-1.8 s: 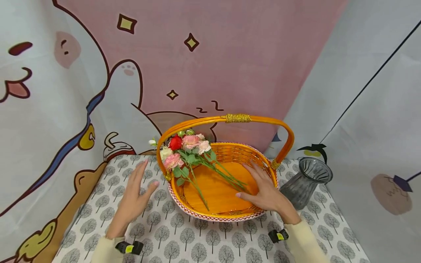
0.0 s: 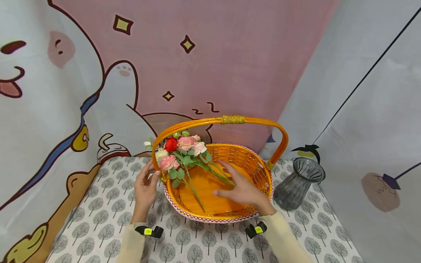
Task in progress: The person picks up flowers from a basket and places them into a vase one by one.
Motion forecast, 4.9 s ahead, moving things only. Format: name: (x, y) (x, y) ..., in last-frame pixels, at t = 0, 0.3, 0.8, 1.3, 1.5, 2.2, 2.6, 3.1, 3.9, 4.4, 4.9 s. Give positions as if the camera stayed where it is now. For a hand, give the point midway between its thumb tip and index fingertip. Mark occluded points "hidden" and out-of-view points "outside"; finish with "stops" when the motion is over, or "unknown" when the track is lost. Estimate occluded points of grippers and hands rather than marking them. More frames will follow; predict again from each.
coral pink flower stem: (182, 164) (182, 164) (182, 164) (182, 164) (182, 164) (182, 162) (183, 162) (184, 163) (193, 160) (202, 158) (215, 160)
right hand: (220, 176) (216, 173) (206, 173) (199, 175) (197, 177) (194, 177) (195, 176) (199, 175) (209, 172) (217, 170) (231, 173)

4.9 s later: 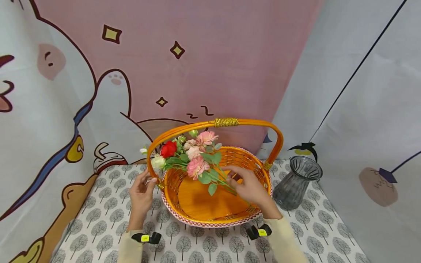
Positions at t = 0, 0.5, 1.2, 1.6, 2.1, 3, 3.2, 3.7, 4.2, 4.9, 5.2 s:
coral pink flower stem: (210, 164) (231, 169) (267, 168) (281, 153) (299, 143) (311, 126) (309, 130) (304, 140) (304, 143) (303, 150) (303, 154)
right hand: (227, 175) (248, 182) (277, 182) (289, 170) (301, 156) (317, 131) (314, 137) (311, 147) (309, 151) (312, 158) (316, 160)

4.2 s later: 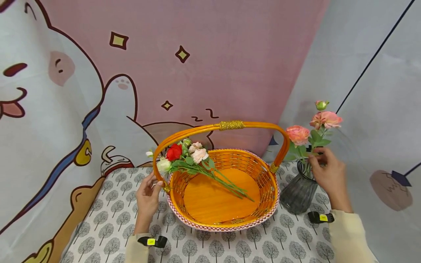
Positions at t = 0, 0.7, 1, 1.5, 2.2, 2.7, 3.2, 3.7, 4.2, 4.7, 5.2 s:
coral pink flower stem: (311, 145) (311, 152) (311, 156) (312, 159) stops
right hand: (317, 153) (320, 160) (324, 162) (327, 162) (308, 164) (281, 165) (255, 168) (235, 167) (228, 167) (223, 172) (224, 174)

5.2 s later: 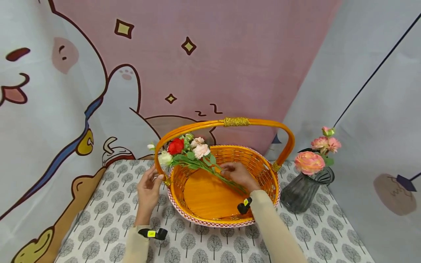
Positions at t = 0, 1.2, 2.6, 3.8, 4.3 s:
pale peach flower stem: (209, 161) (210, 156) (218, 148) (228, 152) (245, 164)
right hand: (225, 170) (225, 166) (230, 162) (241, 168) (265, 182)

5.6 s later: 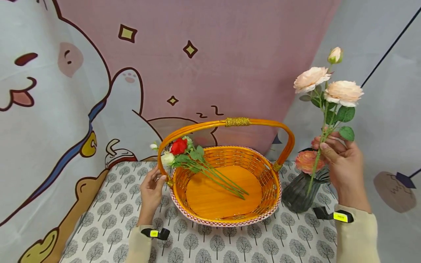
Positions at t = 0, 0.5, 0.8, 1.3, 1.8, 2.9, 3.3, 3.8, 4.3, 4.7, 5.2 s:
pale peach flower stem: (328, 118) (337, 104) (340, 102) (328, 114) (337, 123) (327, 139) (323, 140) (330, 144) (322, 145) stops
right hand: (330, 138) (338, 124) (340, 121) (334, 135) (341, 143) (333, 160) (328, 157) (331, 166) (330, 171) (333, 174) (330, 176)

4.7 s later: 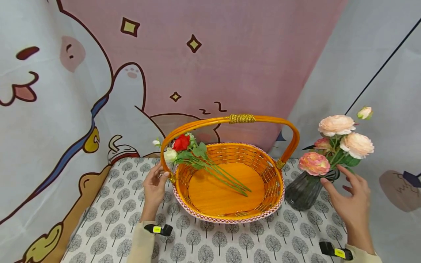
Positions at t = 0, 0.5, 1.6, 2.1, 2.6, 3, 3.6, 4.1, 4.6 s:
right hand: (338, 172) (335, 175) (275, 169) (251, 164) (237, 161) (228, 164) (225, 171) stops

